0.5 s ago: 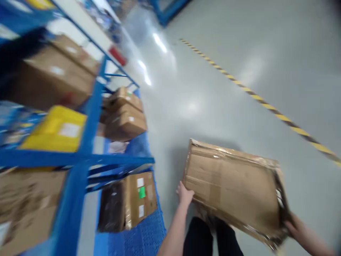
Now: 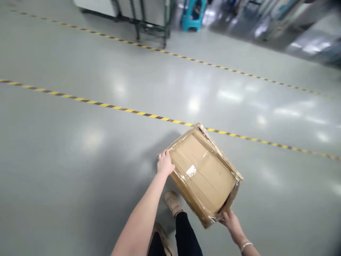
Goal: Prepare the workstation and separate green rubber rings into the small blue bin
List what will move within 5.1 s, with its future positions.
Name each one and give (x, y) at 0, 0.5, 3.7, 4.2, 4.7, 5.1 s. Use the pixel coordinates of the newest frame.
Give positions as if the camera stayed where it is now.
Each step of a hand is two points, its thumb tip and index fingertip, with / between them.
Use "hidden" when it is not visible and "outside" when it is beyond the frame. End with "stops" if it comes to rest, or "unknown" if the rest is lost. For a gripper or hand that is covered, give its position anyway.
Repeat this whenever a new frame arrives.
large taped cardboard box: (202, 174) (235, 174) hidden hidden (244, 180) (256, 178)
left hand: (162, 164)/(160, 150) (205, 154)/(197, 147) unknown

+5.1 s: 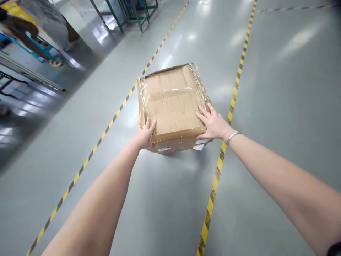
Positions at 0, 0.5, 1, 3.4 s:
large taped cardboard box: (172, 107) (172, 106) (171, 103) (168, 96)
left hand: (145, 146)/(146, 119) (145, 148)/(147, 121) (145, 147)/(147, 119) (146, 138)/(145, 119)

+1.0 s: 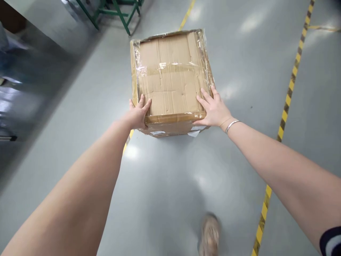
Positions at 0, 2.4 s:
large taped cardboard box: (172, 82) (168, 74)
left hand: (138, 129)/(142, 98) (139, 120)/(140, 98)

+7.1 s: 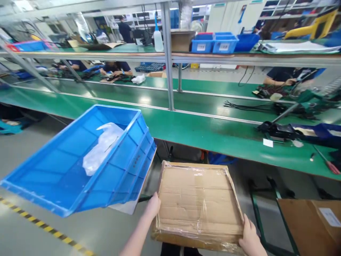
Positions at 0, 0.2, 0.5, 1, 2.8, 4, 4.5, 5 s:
large taped cardboard box: (198, 205) (198, 203) (197, 198) (194, 188) hidden hidden hidden hidden
left hand: (150, 199)/(150, 194) (150, 196)/(150, 192) (147, 195)/(150, 192) (148, 184)/(151, 184) unknown
right hand: (234, 238)/(231, 219) (229, 216)/(227, 209) (225, 200)/(223, 200) (221, 192)/(221, 191) unknown

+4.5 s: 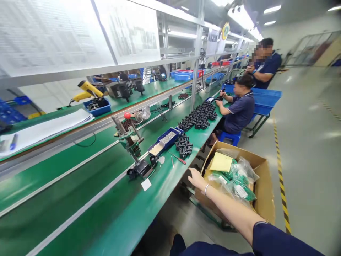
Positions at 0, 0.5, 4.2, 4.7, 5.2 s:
black plastic housing part: hidden hidden (176, 135) (195, 125) (194, 116)
right hand: (181, 177)/(180, 169) (176, 148)/(177, 141) (172, 143)/(171, 140) (192, 131)/(193, 128) (185, 129)/(186, 126)

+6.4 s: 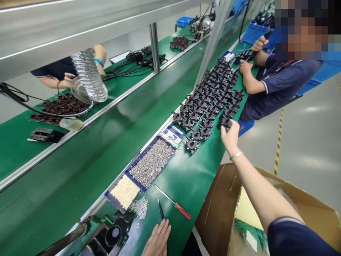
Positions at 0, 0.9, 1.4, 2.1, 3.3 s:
dark blue tray of screws: (151, 163) (157, 166) (172, 181) (199, 173) (201, 175)
left hand: (154, 238)/(162, 225) (156, 245)/(162, 227) (157, 246)/(163, 228) (158, 245)/(163, 226) (153, 222)/(153, 204)
right hand: (212, 128)/(220, 121) (154, 170)/(157, 168) (171, 186)/(169, 179) (194, 176)/(191, 176) (156, 146)/(157, 147)

